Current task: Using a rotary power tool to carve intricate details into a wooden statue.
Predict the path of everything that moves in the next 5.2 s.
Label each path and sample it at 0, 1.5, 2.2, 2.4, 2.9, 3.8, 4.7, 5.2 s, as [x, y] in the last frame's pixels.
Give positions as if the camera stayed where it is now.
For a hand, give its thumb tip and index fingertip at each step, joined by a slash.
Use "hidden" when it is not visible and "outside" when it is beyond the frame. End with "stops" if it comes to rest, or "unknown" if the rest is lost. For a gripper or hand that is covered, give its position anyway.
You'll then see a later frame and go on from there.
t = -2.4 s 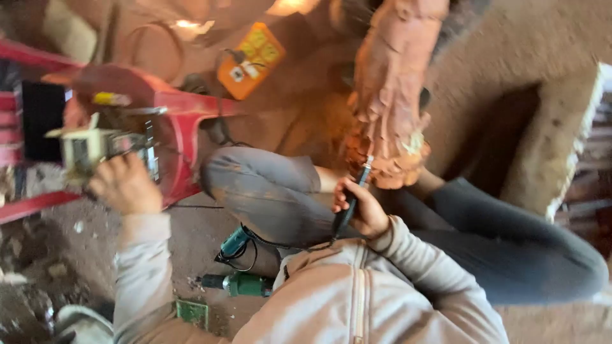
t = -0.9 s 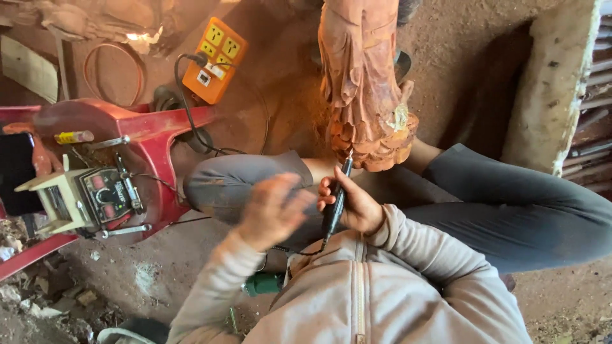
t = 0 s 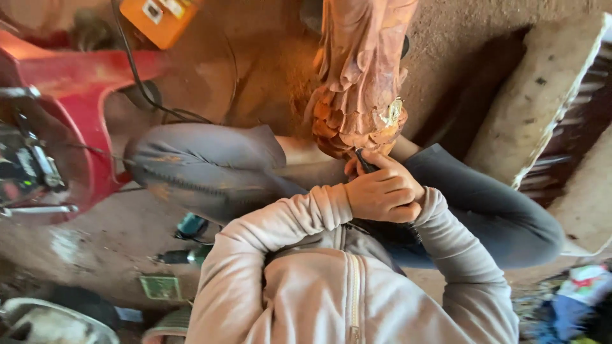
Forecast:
left hand: [409, 205]/[410, 206] [410, 199]/[411, 199] [413, 197]/[416, 199] [413, 199]/[416, 201] [414, 193]/[413, 195] [413, 191]/[414, 193] [406, 200]/[411, 200] [405, 198]/[407, 201]
right hand: [368, 165]/[356, 181] [387, 158]/[365, 169] [390, 152]/[368, 154] [394, 149]/[375, 150] [434, 167]/[418, 163] [396, 168]/[391, 167] [381, 161]/[369, 159] [382, 172]/[372, 166]

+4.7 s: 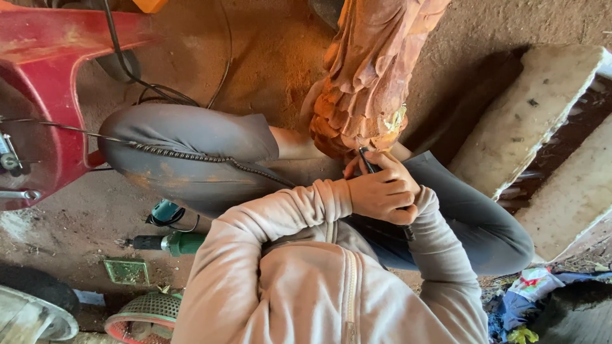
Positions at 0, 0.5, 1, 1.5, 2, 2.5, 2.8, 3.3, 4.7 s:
black rotary carving handpiece: [385, 190] [384, 189] [382, 190] [373, 192] [367, 192] [348, 190] [351, 187] stops
left hand: [413, 206]/[417, 206] [409, 203]/[412, 207] [407, 209]/[410, 212] [404, 217]/[402, 214] [389, 216]/[391, 218] [359, 201]/[362, 198] [352, 184]/[363, 196] [359, 182]/[369, 193] [370, 191]/[368, 197]
right hand: [376, 158]/[365, 155] [376, 170]/[366, 163] [373, 159]/[356, 154] [369, 163]/[354, 161] [365, 165]/[350, 160] [351, 149]/[338, 162] [352, 145]/[343, 166] [348, 142]/[348, 171] [353, 146]/[342, 161]

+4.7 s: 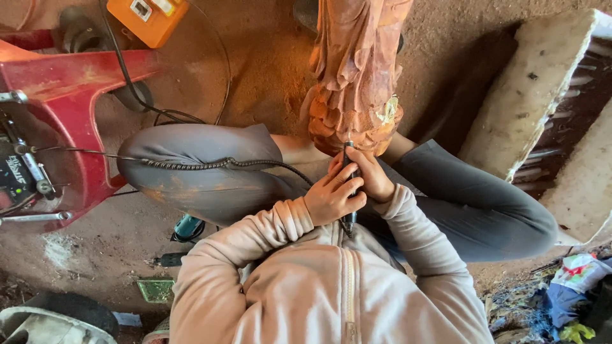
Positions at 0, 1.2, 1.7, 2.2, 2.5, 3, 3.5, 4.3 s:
black rotary carving handpiece: [348, 184] [333, 189] [326, 193] [325, 194] [330, 193] [336, 193] [357, 187] [392, 182]
left hand: [363, 186]/[363, 193] [346, 198]/[343, 198] [341, 201]/[337, 202] [337, 200]/[337, 202] [343, 202]/[342, 203] [348, 196]/[353, 199] [375, 196]/[369, 200] [430, 189]/[417, 191]
right hand: [346, 146]/[337, 161] [342, 147]/[332, 161] [334, 151]/[325, 164] [324, 152]/[316, 171] [336, 154]/[325, 169] [340, 152]/[329, 167] [357, 147]/[350, 166] [358, 143]/[365, 170]

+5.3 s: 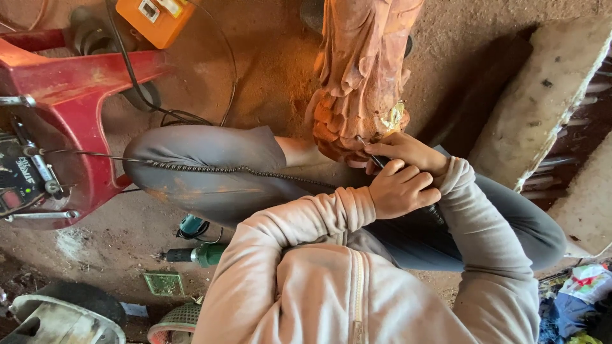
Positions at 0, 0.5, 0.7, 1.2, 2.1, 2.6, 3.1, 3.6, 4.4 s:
black rotary carving handpiece: [399, 179] [399, 178] [399, 178] [402, 180] [394, 182] [391, 187] [394, 207] [411, 209] [382, 214]
left hand: [439, 183]/[427, 192] [438, 183]/[427, 193] [438, 182]/[428, 192] [435, 183]/[433, 193] [429, 188]/[425, 195] [426, 197]/[421, 200] [422, 231]/[415, 231] [174, 175]/[167, 166] [42, 165]/[24, 171]
right hand: [355, 147]/[385, 171] [356, 146]/[383, 171] [355, 146]/[381, 169] [362, 153]/[378, 168] [361, 150]/[361, 166] [353, 149]/[369, 172] [380, 160]/[372, 182] [419, 161]/[405, 181] [388, 166]/[373, 184]

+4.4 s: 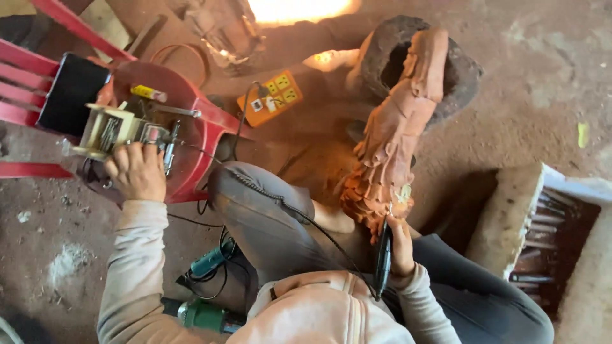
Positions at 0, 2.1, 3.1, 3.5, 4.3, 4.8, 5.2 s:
black rotary carving handpiece: [383, 256] [384, 258] [383, 258] [381, 256] [376, 240] [365, 241] [362, 235]
left hand: [158, 150]/[151, 148] outside [396, 328]/[429, 341] [363, 239]/[368, 244] [351, 286]/[354, 280] unknown
right hand: [392, 217]/[379, 229] [388, 232]/[380, 245] [386, 230]/[376, 242] [386, 220]/[378, 229] [384, 209]/[378, 220] [375, 208]/[368, 216] [373, 202]/[365, 211]

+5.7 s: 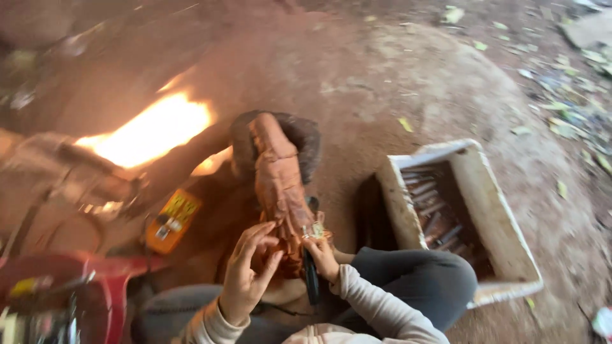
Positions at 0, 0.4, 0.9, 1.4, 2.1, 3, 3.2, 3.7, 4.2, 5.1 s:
black rotary carving handpiece: [311, 273] [307, 280] [281, 278] [293, 280] [299, 251] [301, 245] [301, 242] [299, 243] [298, 245] [297, 271]
left hand: [280, 258]/[272, 228] [303, 280]/[302, 265] [292, 279]/[288, 266] [306, 287]/[299, 267] [77, 336]/[58, 330] [77, 334]/[69, 321] [72, 330]/[63, 322] [71, 329]/[66, 326] [151, 315]/[148, 303] [310, 294]/[300, 272]
right hand: [306, 243]/[302, 253] [301, 245]/[300, 255] [283, 262]/[287, 264] [281, 274]/[276, 278] [291, 236]/[294, 245] [293, 230]/[297, 239] [293, 229]/[297, 239] [291, 227]/[295, 237] [290, 228]/[294, 238] [291, 270]/[292, 276]

